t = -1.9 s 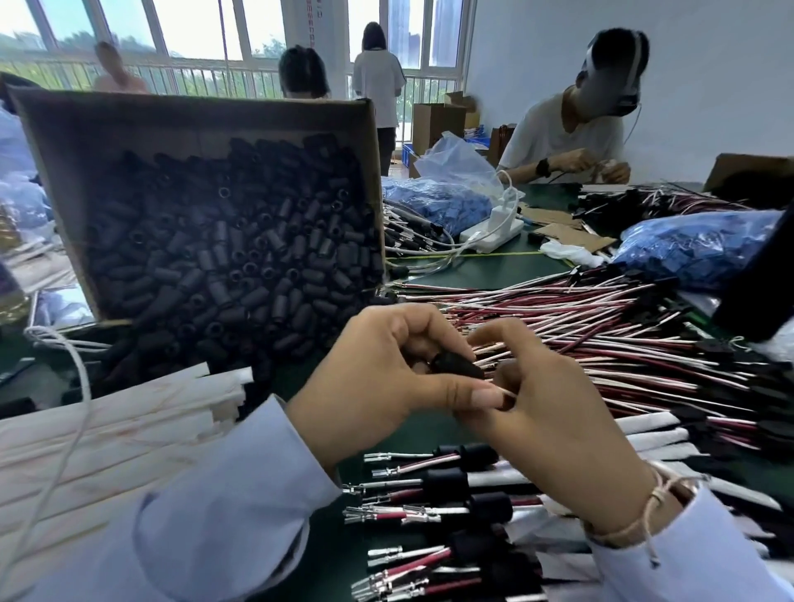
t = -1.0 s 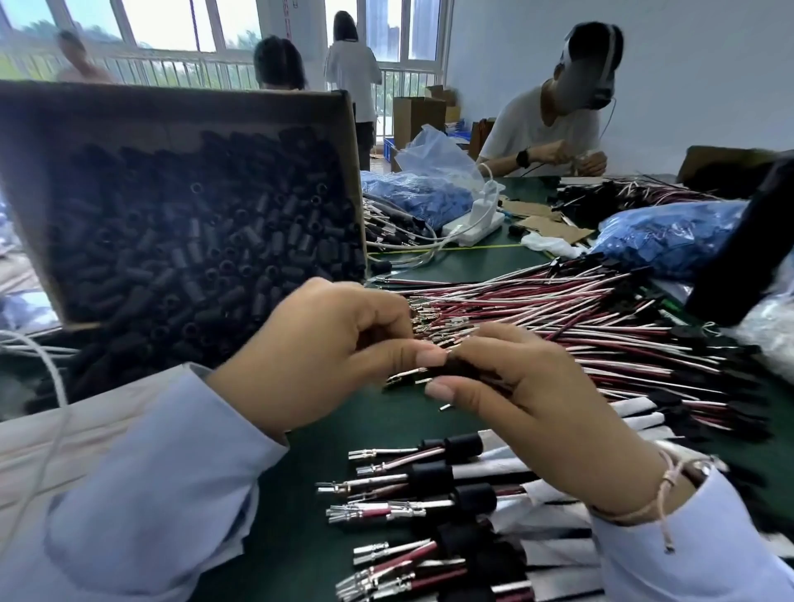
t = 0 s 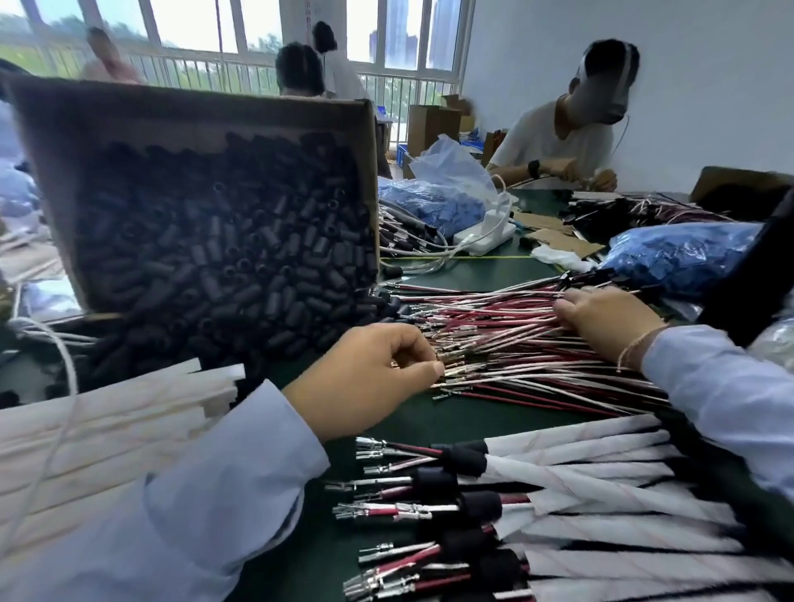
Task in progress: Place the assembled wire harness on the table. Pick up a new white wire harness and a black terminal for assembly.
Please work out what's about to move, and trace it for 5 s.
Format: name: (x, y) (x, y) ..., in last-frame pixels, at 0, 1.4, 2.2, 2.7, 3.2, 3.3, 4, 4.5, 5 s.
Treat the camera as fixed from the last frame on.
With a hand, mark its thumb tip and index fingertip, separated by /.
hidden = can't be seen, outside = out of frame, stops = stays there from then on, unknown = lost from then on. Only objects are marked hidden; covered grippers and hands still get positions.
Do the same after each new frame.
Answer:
red, white and black wire harness: (533, 333) (411, 394) (407, 366) (474, 306) (493, 318) (488, 328) (498, 375) (487, 380) (462, 345)
flat white sleeve: hidden (148, 562) (267, 308) (394, 315) (419, 324) (420, 323) (442, 380) (434, 388) (392, 341)
left hand: (445, 363)/(436, 373) (212, 590)/(200, 555) (269, 317)/(266, 322) (396, 325)/(387, 336) (405, 324)/(421, 312) (403, 324)/(420, 315) (433, 373)/(447, 370) (435, 379)/(432, 412) (415, 335)/(361, 347)
right hand: (565, 308)/(553, 305) (413, 388)/(408, 388) (420, 365)/(403, 365) (490, 320)/(471, 295) (514, 337)/(502, 291) (498, 344)/(490, 302) (517, 384)/(494, 366) (496, 381)/(473, 358) (503, 366)/(478, 371)

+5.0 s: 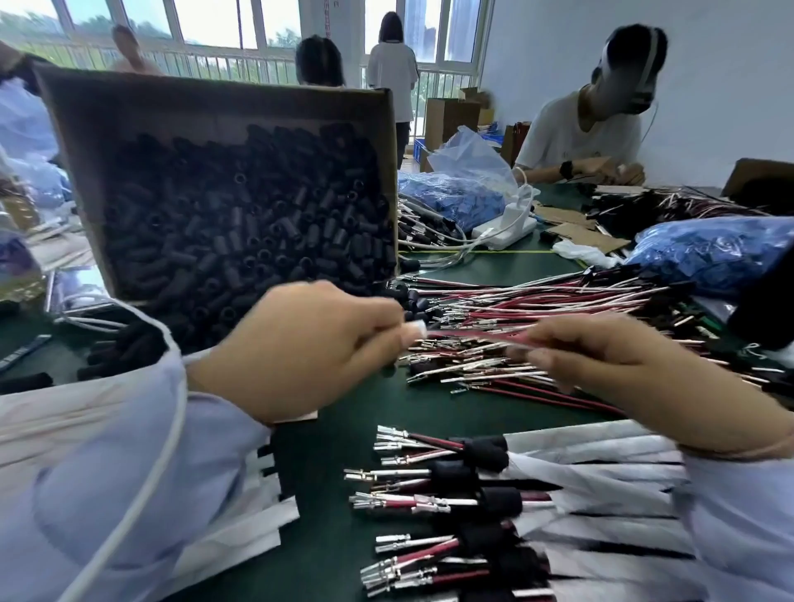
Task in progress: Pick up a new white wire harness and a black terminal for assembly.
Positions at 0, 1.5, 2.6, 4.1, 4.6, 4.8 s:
red, white and black wire harness: (484, 336) (456, 335) (464, 340) (475, 387) (465, 389) (502, 484)
flat white sleeve: (413, 330) (685, 420) (709, 431) (712, 473) (774, 443) (605, 470)
black rubber boot: hidden (352, 386) (414, 339) (451, 374) (493, 392) (418, 490)
left hand: (438, 324)/(381, 337) (472, 279)/(441, 349) (427, 297)/(446, 317) (483, 385)/(452, 383) (468, 378)/(397, 408) (456, 454)/(467, 379)
right hand: (527, 359)/(500, 364) (447, 345)/(423, 336) (481, 331)/(465, 328) (441, 401)/(462, 385) (462, 414)/(473, 407) (585, 286)/(582, 296)

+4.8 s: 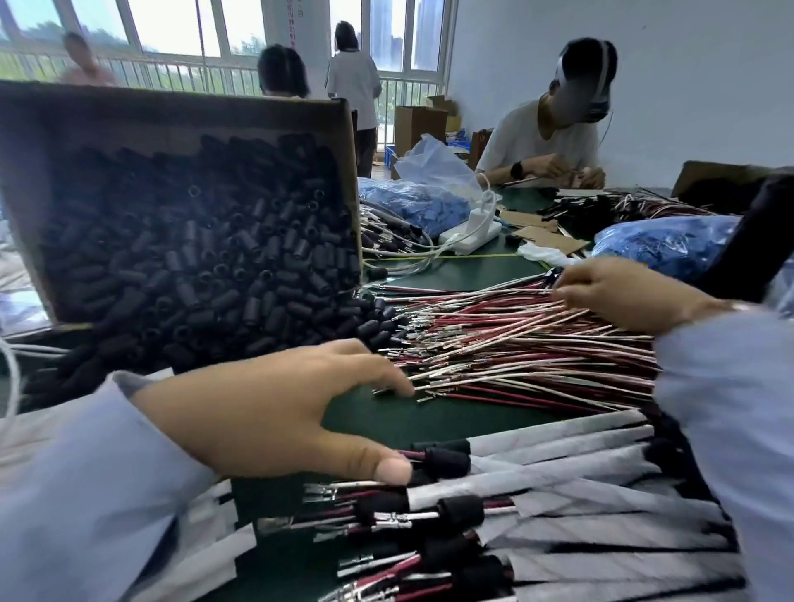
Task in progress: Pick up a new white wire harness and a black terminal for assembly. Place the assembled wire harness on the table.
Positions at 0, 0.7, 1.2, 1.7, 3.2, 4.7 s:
red, white and black wire harness: (540, 298) (550, 289) (617, 248) (599, 344) (412, 343) (444, 382)
flat white sleeve: hidden hidden hidden hidden (341, 348) (358, 381)
left hand: (408, 470)/(425, 389) (539, 442)/(528, 325) (591, 296)/(591, 207) (560, 322)/(512, 363) (346, 342)/(366, 367) (377, 400)/(330, 395)
right hand: (543, 289)/(541, 298) (608, 307)/(623, 322) (662, 241)/(654, 239) (576, 382)/(620, 369) (399, 383)/(394, 351) outside

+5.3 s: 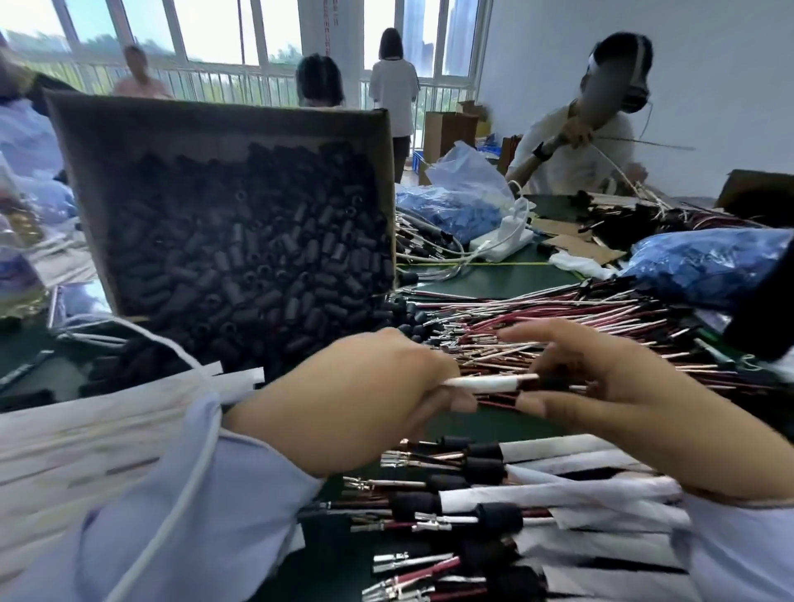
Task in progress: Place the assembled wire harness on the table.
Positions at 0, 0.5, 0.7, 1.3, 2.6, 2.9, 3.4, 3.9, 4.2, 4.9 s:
red, white and black wire harness: (527, 381) (469, 417) (442, 355) (482, 348) (509, 354) (496, 352) (492, 340) (496, 394) (475, 425) (566, 508)
flat white sleeve: (484, 385) (602, 451) (700, 439) (737, 464) (771, 417) (746, 443) (726, 467) (710, 487) (726, 517) (609, 515)
flat white sleeve: (248, 377) (395, 369) (377, 293) (330, 359) (353, 417) (337, 411) (335, 402) (407, 327) (444, 376) (430, 400)
black rubber boot: hidden hidden hidden (414, 321) (454, 334) (451, 339) (445, 328) (444, 366) (473, 419) (503, 490)
left hand: (482, 386)/(445, 397) (418, 388)/(389, 432) (402, 282)/(399, 346) (420, 295)/(429, 310) (456, 308)/(476, 346) (454, 307)/(460, 343) (446, 298)/(451, 329) (459, 364)/(437, 357) (505, 376)/(461, 434) (471, 444)/(454, 452)
right hand: (512, 420)/(481, 331) (576, 379)/(552, 348) (448, 352)/(441, 365) (500, 347)/(481, 332) (531, 364)/(502, 344) (515, 375)/(486, 332) (516, 365)/(470, 316) (457, 412)/(453, 374) (442, 414)/(450, 353) (520, 378)/(539, 397)

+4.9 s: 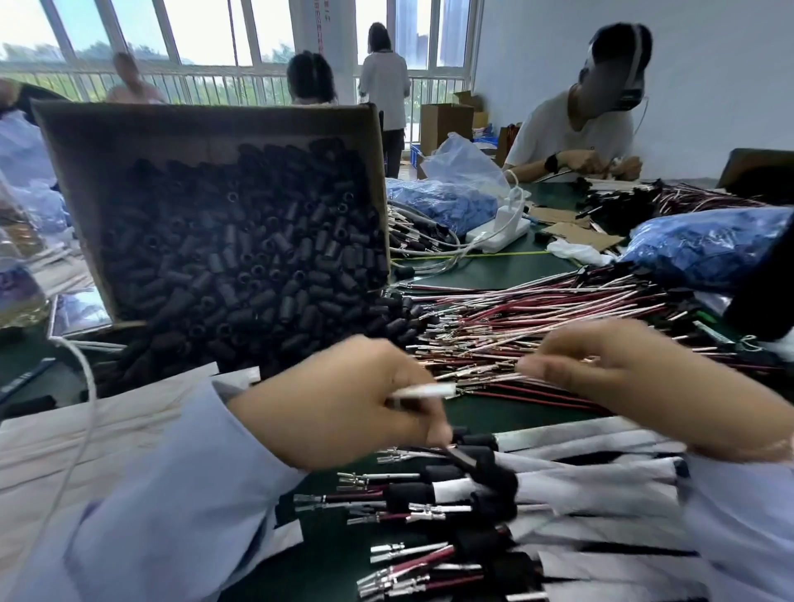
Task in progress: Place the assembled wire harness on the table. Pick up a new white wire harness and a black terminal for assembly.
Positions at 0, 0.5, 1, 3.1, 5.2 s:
flat white sleeve: (419, 392) (438, 355) (453, 352) hidden (643, 433)
red, white and black wire harness: hidden (537, 305) (525, 349) hidden (429, 380)
left hand: (461, 433)/(444, 442) (489, 350)/(481, 315) (476, 349)/(488, 277) unknown
right hand: (507, 367)/(531, 385) (555, 277)/(562, 287) (528, 341)/(538, 371) unknown

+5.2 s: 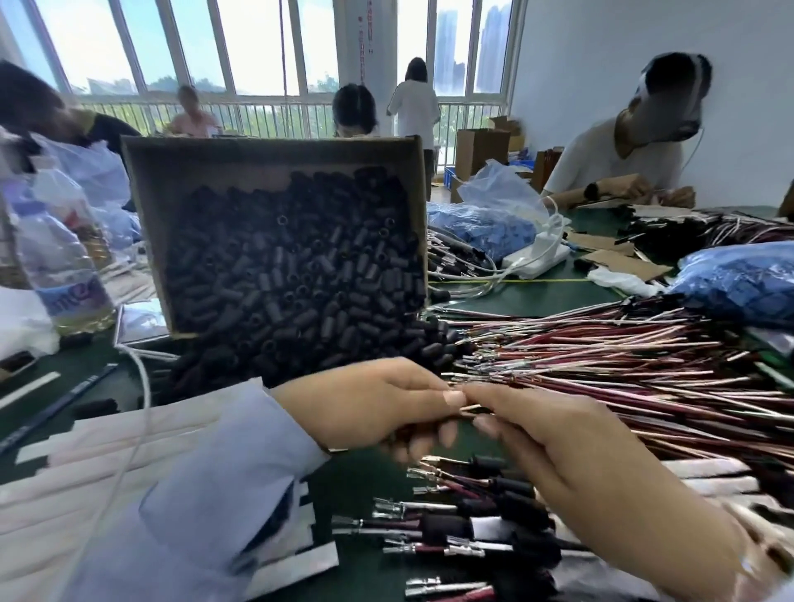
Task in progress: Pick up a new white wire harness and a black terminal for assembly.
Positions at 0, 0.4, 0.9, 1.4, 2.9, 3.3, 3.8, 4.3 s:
flat white sleeve: (707, 487) (709, 478) (747, 487) (792, 504) (765, 514) outside (776, 537) (787, 572)
red, white and black wire harness: (471, 411) (472, 395) (497, 369) (507, 374) (484, 379) (491, 388) (477, 396) (492, 466)
black rubber boot: hidden hidden (434, 362) (448, 362) (465, 377) (464, 384) (444, 378) (458, 470)
left hand: (467, 394)/(450, 439) (348, 347)/(349, 316) (431, 345)/(458, 353) (439, 348)/(464, 358) (470, 368)/(471, 366) (457, 377)/(474, 368) (471, 402)/(464, 373) (504, 410)/(460, 437)
right hand: (469, 389)/(444, 377) (497, 411)/(475, 402) (525, 388)/(488, 360) (543, 393)/(502, 369) (501, 388)/(470, 363) (502, 413)/(480, 381) (483, 413)/(458, 376) (448, 489)/(451, 438)

